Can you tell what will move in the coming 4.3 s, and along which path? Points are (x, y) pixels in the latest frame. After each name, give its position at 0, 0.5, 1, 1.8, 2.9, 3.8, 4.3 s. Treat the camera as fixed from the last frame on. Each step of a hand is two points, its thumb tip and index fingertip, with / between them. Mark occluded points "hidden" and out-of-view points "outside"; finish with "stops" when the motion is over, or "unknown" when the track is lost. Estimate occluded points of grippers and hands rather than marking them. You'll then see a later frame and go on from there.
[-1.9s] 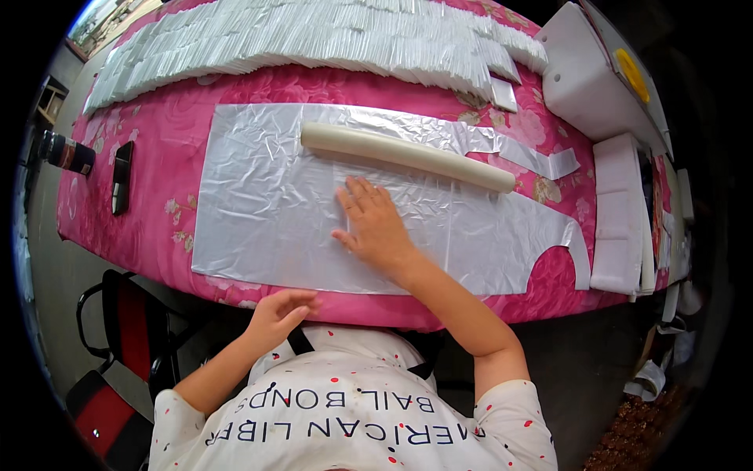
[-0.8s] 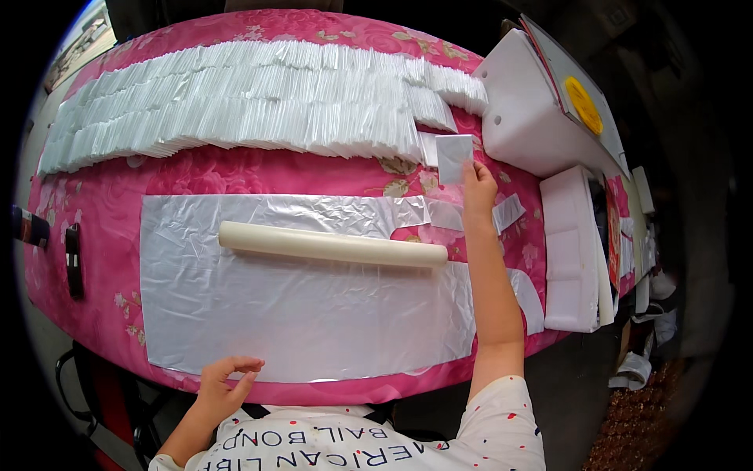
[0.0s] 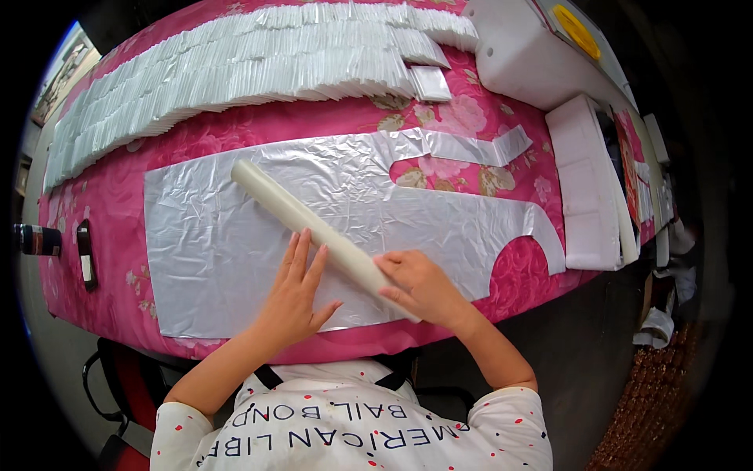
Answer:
white plastic tube: (326, 240) (381, 266) (382, 266) (385, 267) stops
white plastic apron: (318, 235) (318, 235) (338, 238) (314, 236) (311, 239) (309, 234) (309, 229)
left hand: (337, 299)/(329, 249) (405, 326)/(402, 281) (403, 326)/(404, 280) (316, 315)/(321, 312) (323, 304)/(320, 308) (192, 261)/(188, 239) (360, 274)/(363, 232)
right hand: (383, 292)/(379, 257) (526, 231)/(535, 213) (539, 236)/(545, 235) (346, 354)/(339, 324) (500, 247)/(500, 242) (382, 360)/(400, 345) (386, 363)/(403, 358)

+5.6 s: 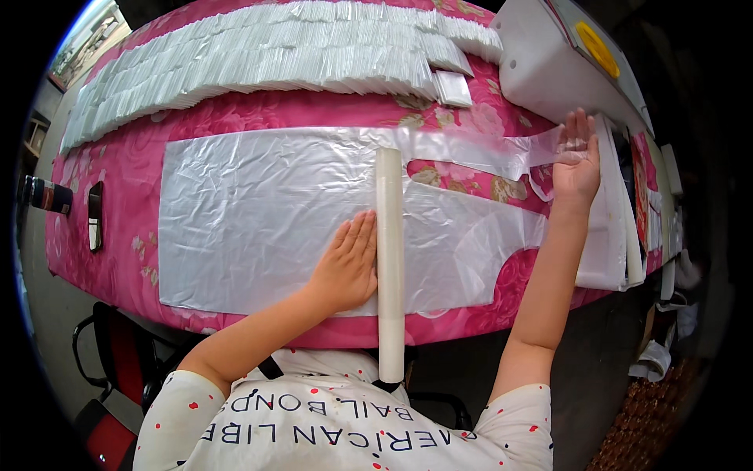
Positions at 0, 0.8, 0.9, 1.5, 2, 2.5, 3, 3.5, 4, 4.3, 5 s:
white plastic tube: (391, 264) (391, 264) (391, 264) (389, 267) (249, 268) (205, 256) (180, 261) (219, 241) (257, 288) (267, 301) (283, 327)
white plastic apron: (329, 218) (289, 214) (290, 212) (305, 224) (237, 241) (197, 227) (170, 232) (211, 212) (262, 265) (269, 279) (392, 224)
left hand: (373, 265)/(373, 222) (378, 263)/(379, 218) (375, 263)/(374, 214) (340, 137)/(364, 155) (162, 241)/(190, 240) (179, 323)/(177, 309) (192, 355)/(202, 324) (205, 345)/(240, 324) (239, 338)/(247, 341) (248, 358)/(252, 356) (240, 383)/(245, 370)
right hand: (597, 134)/(587, 115) (215, 293)/(203, 254) (270, 294)/(255, 261) (398, 290)/(394, 253) (236, 337)/(217, 306) (189, 268)/(173, 234) (157, 225)/(183, 188) (188, 211)/(207, 185) (306, 174)/(316, 161) (316, 186)/(318, 185) (452, 152)/(453, 158)

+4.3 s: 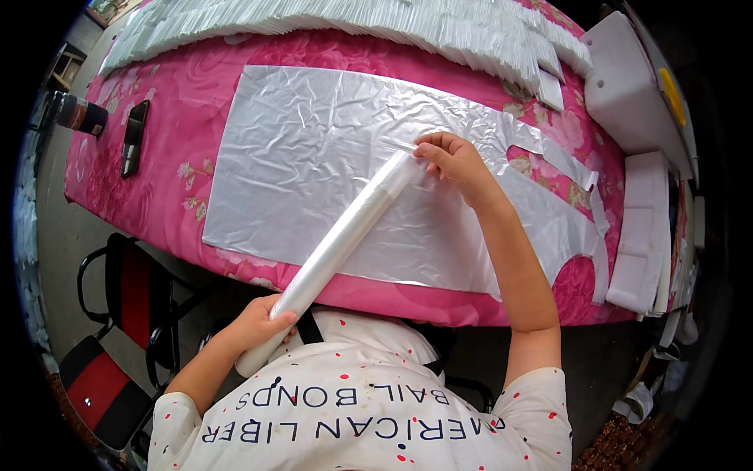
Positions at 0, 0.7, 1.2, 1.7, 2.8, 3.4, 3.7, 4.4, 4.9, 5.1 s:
white plastic tube: (326, 257) (338, 287) (376, 243) (410, 212) (416, 229) (430, 132) stops
white plastic apron: (345, 233) (467, 202) (414, 199) (413, 192) (397, 207) (394, 221) (394, 237) (403, 196) (405, 191) (404, 186)
left hand: (297, 317)/(298, 315) (281, 343)/(286, 328) (359, 256)/(377, 220) (362, 315)/(385, 258) (384, 307)/(412, 288) (370, 321)/(398, 308) (371, 302)/(396, 268) (395, 262)/(397, 208) (400, 258)/(397, 206) (389, 238)/(398, 197)
right hand: (421, 145)/(417, 146) (539, 148)/(537, 154) (476, 141)/(475, 144) (469, 126)/(474, 118) (428, 245)/(419, 214) (426, 245)/(398, 224) (411, 270)/(395, 250) (409, 210)/(420, 232) (419, 227)/(430, 199) (418, 224)/(406, 198)

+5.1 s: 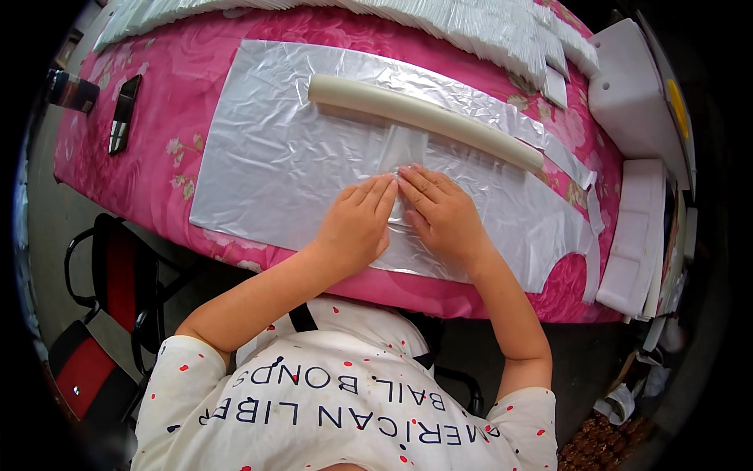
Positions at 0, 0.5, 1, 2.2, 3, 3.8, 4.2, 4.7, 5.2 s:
white plastic tube: (432, 117) (432, 117) (432, 117) (432, 117) (432, 117) (432, 117) (439, 129) (430, 183) (471, 211)
white plastic apron: (402, 171) (388, 221) (389, 191) (388, 192) (304, 276) (549, 88) (559, 87) stops
white plastic apron: (351, 165) (351, 165) (351, 165) (351, 165) (351, 165) (351, 165) (351, 165) (351, 165) (474, 189)
left hand: (384, 224)/(396, 182) (360, 254)/(382, 229) (376, 215)/(361, 171) (387, 255)/(369, 180) (292, 285)/(295, 265) (255, 304)/(260, 299) (331, 257)/(341, 244) (446, 266)/(457, 219) (464, 307)/(484, 253)
right hand: (414, 211)/(404, 183) (404, 247)/(392, 235) (401, 198)/(405, 211) (410, 212)/(420, 192) (332, 266)/(332, 261) (556, 98)/(567, 98) (503, 179)/(518, 151) (506, 252)/(522, 222) (584, 252)/(591, 245)

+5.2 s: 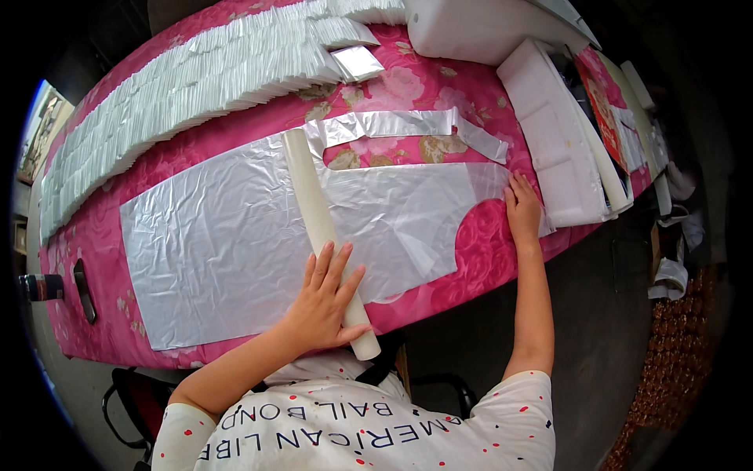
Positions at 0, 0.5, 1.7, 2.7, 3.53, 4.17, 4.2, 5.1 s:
white plastic tube: (324, 241) (328, 247) (341, 253) (327, 253) (327, 253) (329, 255) (331, 256) (178, 299)
white plastic apron: (294, 230) (284, 239) (270, 240) (274, 233) (264, 232) (258, 233) (259, 233) (201, 256)
left hand: (371, 327)/(361, 269) (371, 324)/(359, 266) (312, 261)/(307, 220) (323, 261)/(309, 220) (334, 260)/(318, 218) (269, 158)/(292, 154) (270, 157)/(295, 155) (152, 352)/(163, 338)
right hand: (507, 190)/(510, 177) (403, 263)/(408, 240) (361, 346)/(380, 343) (404, 100)/(393, 94) (165, 295)/(158, 258) (353, 266)/(342, 237) (354, 269)/(342, 239) (196, 288)/(180, 265)

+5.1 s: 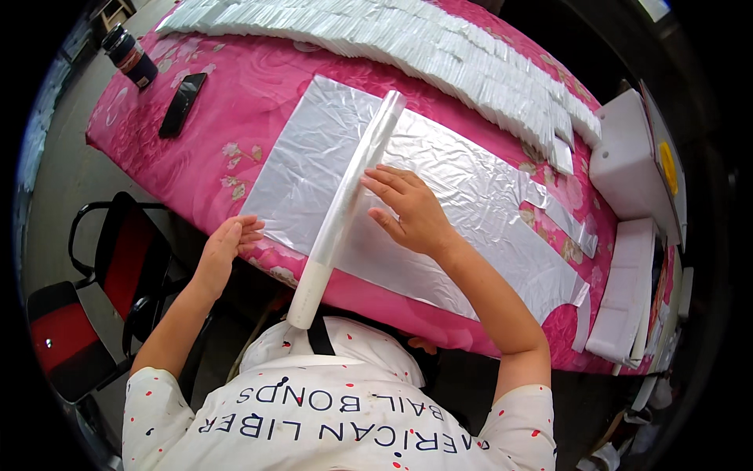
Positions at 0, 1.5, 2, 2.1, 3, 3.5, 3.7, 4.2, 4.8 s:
white plastic tube: (345, 205) (359, 248) (349, 260) (346, 263) (436, 229) (436, 229) (433, 237) (471, 247) (466, 160)
white plastic apron: (353, 183) (370, 234) (362, 245) (374, 241) (425, 219) (425, 220) (421, 222) (417, 231) (411, 239)
left hand: (236, 223)/(254, 218) (312, 292)/(324, 307) (302, 308)/(314, 320) (301, 312)/(310, 319) (407, 275)/(432, 259) (385, 335)/(411, 289) (391, 339)/(413, 294) (372, 325)/(408, 291) (373, 318)/(403, 308)
right hand: (371, 211)/(366, 179) (407, 181)/(414, 179) (426, 197)/(425, 201) (447, 193)/(445, 197) (480, 172)/(477, 174) (475, 199)/(488, 178) (435, 269)/(436, 235) (481, 281)/(484, 253) (474, 180)/(469, 152)

